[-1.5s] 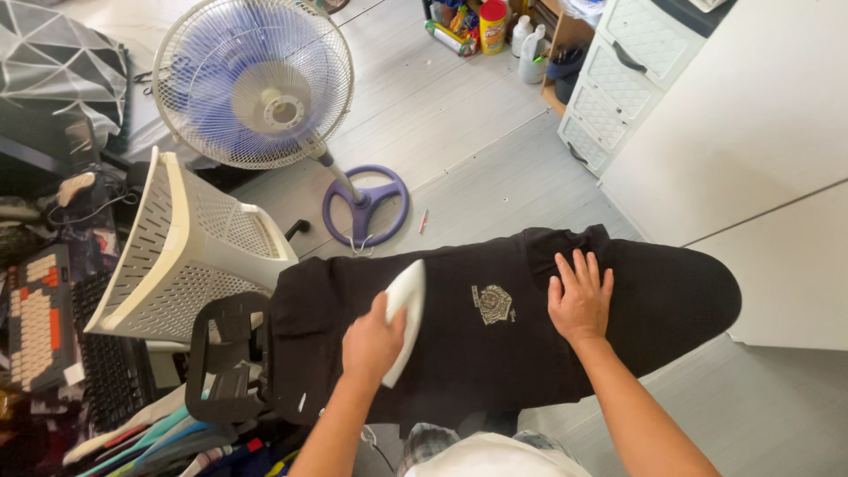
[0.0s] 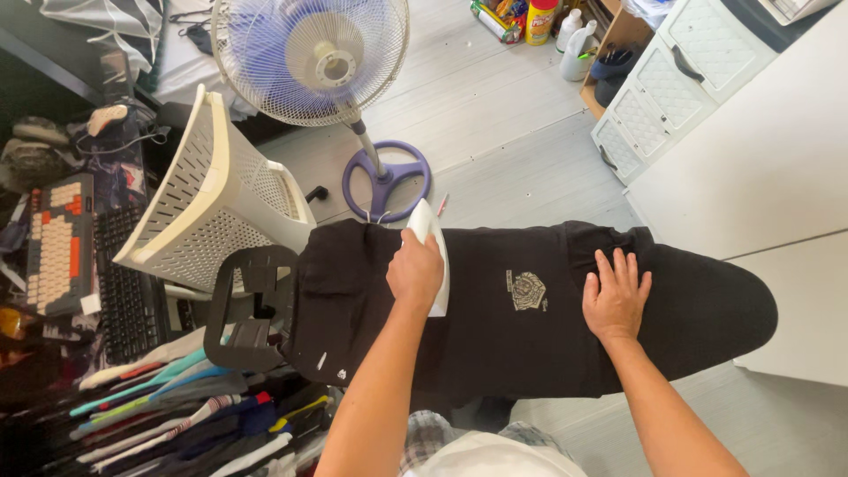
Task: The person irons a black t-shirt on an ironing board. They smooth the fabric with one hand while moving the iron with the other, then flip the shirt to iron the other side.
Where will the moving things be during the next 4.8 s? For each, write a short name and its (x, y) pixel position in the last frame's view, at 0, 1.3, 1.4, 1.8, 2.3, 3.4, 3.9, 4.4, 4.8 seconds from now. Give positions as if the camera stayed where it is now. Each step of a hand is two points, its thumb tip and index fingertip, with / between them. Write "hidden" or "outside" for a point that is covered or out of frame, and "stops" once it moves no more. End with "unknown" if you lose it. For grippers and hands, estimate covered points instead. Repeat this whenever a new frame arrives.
white clothes iron: (429, 258) (404, 270) (409, 287) (446, 335) (455, 322) (565, 348) (561, 344) (470, 374) (402, 351)
left hand: (433, 237)/(413, 242) (407, 248)/(389, 252) (412, 268)/(390, 266) (455, 328)/(434, 320) (460, 319)/(445, 299) (583, 367)/(575, 346) (580, 361)/(568, 343) (482, 393)/(476, 369) (406, 348)/(385, 339)
right hand: (590, 276)/(600, 251) (592, 277)/(600, 252) (593, 277)/(602, 251) (604, 291)/(644, 273) (608, 358)/(615, 365) (611, 383)/(629, 365) (612, 383)/(628, 369) (564, 346)/(583, 321) (509, 328)/(535, 296)

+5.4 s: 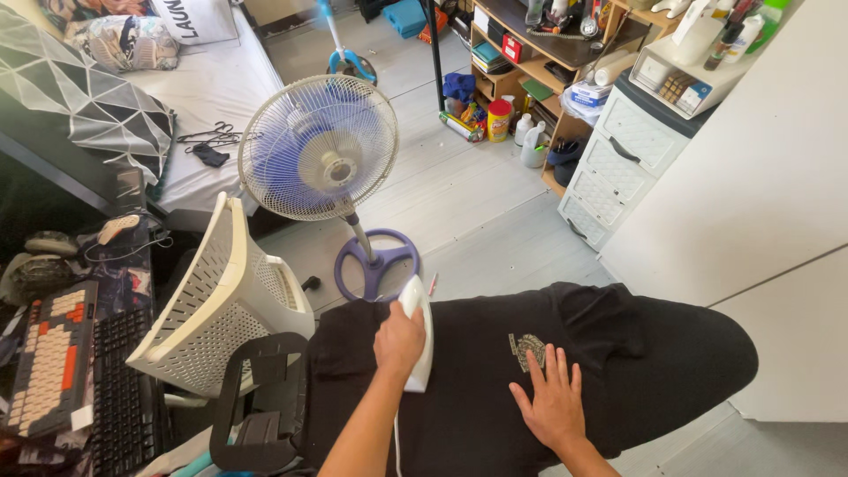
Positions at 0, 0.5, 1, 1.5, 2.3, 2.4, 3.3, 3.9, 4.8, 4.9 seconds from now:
white clothes iron: (415, 331) (454, 359) (465, 387) (468, 370) (272, 413) (255, 416) (250, 407) stops
black t-shirt: (470, 378) (470, 378) (470, 378) (470, 378) (470, 378) (470, 378) (472, 378) (468, 382) (473, 400) (476, 398)
left hand: (419, 309)/(402, 313) (461, 340)/(442, 337) (474, 373)/(455, 373) (480, 359)/(462, 357) (265, 402)/(248, 404) (247, 398)/(231, 401) (379, 420)/(372, 425) (352, 451)/(350, 459) (342, 469)/(327, 464) (337, 431)/(321, 425)
right hand: (514, 385)/(533, 350) (512, 384)/(531, 349) (513, 391)/(532, 355) (513, 392)/(533, 357) (461, 408)/(458, 372) (482, 405)/(480, 371) (594, 382)/(613, 375) (602, 391)/(605, 404) (611, 450)/(621, 439) (589, 432)/(595, 417)

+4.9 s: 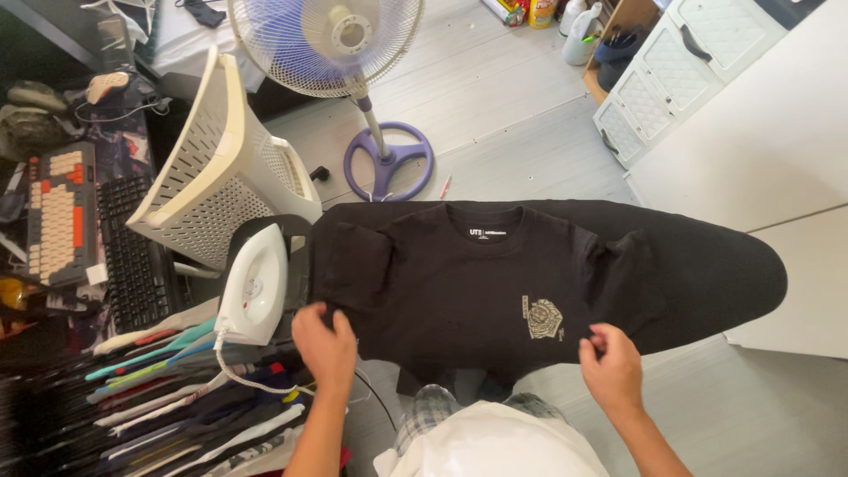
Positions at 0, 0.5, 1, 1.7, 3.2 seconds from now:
black t-shirt: (477, 299) (480, 289) (480, 298) (484, 291) (472, 278)
left hand: (339, 314)/(322, 307) (321, 305)/(302, 302) (311, 278)/(304, 265) (332, 281)/(329, 275) (328, 310)/(320, 318)
right hand: (585, 340)/(594, 327) (476, 313)/(480, 289) (431, 242)/(434, 219) (423, 216)/(427, 210) (296, 247)/(302, 240)

